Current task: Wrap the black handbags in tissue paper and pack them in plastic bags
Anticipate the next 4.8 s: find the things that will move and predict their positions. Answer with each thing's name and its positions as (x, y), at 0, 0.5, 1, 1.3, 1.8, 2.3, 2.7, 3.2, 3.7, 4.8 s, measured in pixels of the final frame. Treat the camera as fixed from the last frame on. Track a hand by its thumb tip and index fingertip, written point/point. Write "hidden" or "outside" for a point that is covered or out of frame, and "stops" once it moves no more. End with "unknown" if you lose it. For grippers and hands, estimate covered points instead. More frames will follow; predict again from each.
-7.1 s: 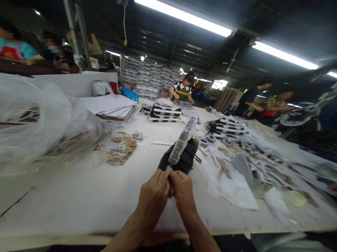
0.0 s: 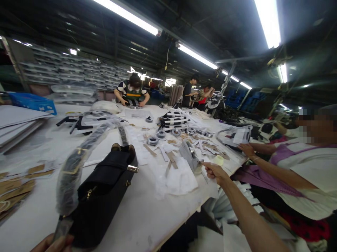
black handbag with wrapped handle: hidden hidden (112, 188) (108, 189) (107, 185) (107, 184) (108, 185) (104, 186) (103, 188) (114, 195)
translucent wrapping strip: hidden hidden (95, 220) (97, 220) (99, 222) (95, 232) (98, 232) (99, 222) (99, 220) (95, 235)

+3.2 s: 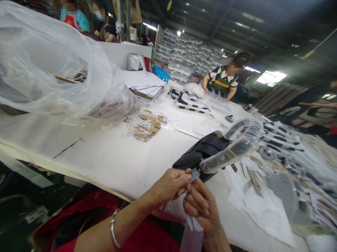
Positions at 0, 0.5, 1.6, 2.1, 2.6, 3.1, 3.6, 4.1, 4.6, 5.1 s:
black handbag with wrapped handle: (203, 155) (200, 155) (194, 163) (200, 164) (194, 163) (196, 163) stops
translucent wrapping strip: (194, 176) (192, 174) (179, 177) (172, 176) hidden hidden hidden hidden hidden hidden
translucent wrapping strip: (192, 235) (189, 230) hidden hidden (253, 245) outside outside (193, 218) (183, 222) (178, 219)
left hand: (191, 175)/(188, 189) (186, 181)/(185, 184) unknown
right hand: (197, 181)/(190, 190) (196, 171)/(185, 175) (231, 158)/(230, 148) (226, 148)/(225, 149) (218, 192)/(213, 183) (221, 198)/(214, 196) (223, 203)/(214, 201) (206, 207)/(202, 199) (201, 206)/(198, 206) (203, 200)/(203, 199)

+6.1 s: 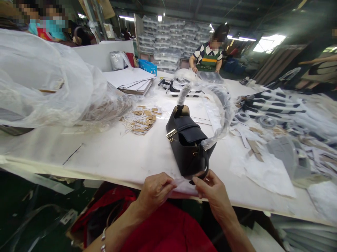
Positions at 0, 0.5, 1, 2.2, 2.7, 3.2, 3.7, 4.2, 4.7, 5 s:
black handbag with wrapped handle: (189, 143) (189, 142) (189, 142) (188, 138) (187, 141) (185, 143) (185, 144) (183, 142) (184, 140) (183, 137)
translucent wrapping strip: (180, 185) (179, 188) (183, 186) (180, 190) (166, 178) (161, 191) (177, 204) (178, 187) (180, 179) (183, 180)
left hand: (174, 183)/(173, 186) (174, 187)/(175, 191) (181, 189)/(183, 192) (193, 175)/(192, 179) (176, 162)/(175, 168) (174, 169)/(173, 176) (185, 180)/(184, 186) (188, 160)/(184, 166) (188, 151)/(188, 156) (188, 153)/(187, 157)
right hand: (194, 176)/(199, 180) (194, 179)/(197, 179) (192, 183)/(194, 181) (206, 144)/(209, 134) (202, 138)/(211, 150) (198, 157)/(202, 149) (198, 150)/(204, 145) (195, 152)/(200, 147) (213, 160)/(214, 157) (194, 155)/(192, 163)

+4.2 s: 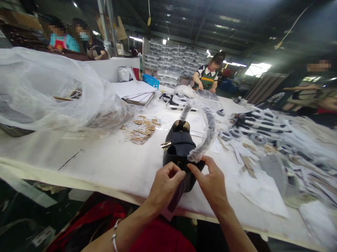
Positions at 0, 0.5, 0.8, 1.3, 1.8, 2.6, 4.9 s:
translucent wrapping strip: (174, 198) (176, 191) (179, 192) (178, 194) (180, 192) (184, 195) hidden
left hand: (184, 172)/(180, 177) (185, 163)/(184, 168) (184, 165)/(184, 168) (183, 177)/(177, 170) (181, 177)/(184, 176) (177, 187)/(180, 189) unknown
right hand: (191, 164)/(196, 159) (207, 173)/(209, 170) (190, 167)/(188, 175) (185, 167)/(187, 179) (186, 168)/(188, 179) (188, 167)/(190, 181) (299, 174)/(302, 176)

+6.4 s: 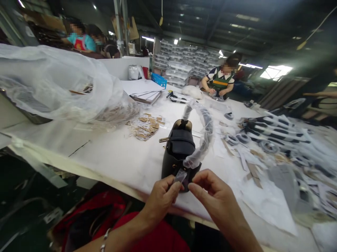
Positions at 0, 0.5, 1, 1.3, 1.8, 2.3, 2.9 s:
translucent wrapping strip: (180, 178) (178, 180) (180, 182) (179, 178) (180, 183) (181, 183) (186, 194)
left hand: (181, 183)/(181, 192) (180, 181)/(182, 192) (183, 185)/(184, 196) (182, 184)/(184, 195) (183, 185)/(186, 197) (184, 184)/(187, 197) (170, 171)/(173, 175)
right hand: (191, 184)/(194, 187) (182, 176)/(189, 181) (181, 174)/(188, 183) (182, 177)/(187, 183) (182, 179)/(187, 182) (187, 182)/(184, 188) (188, 174)/(185, 180)

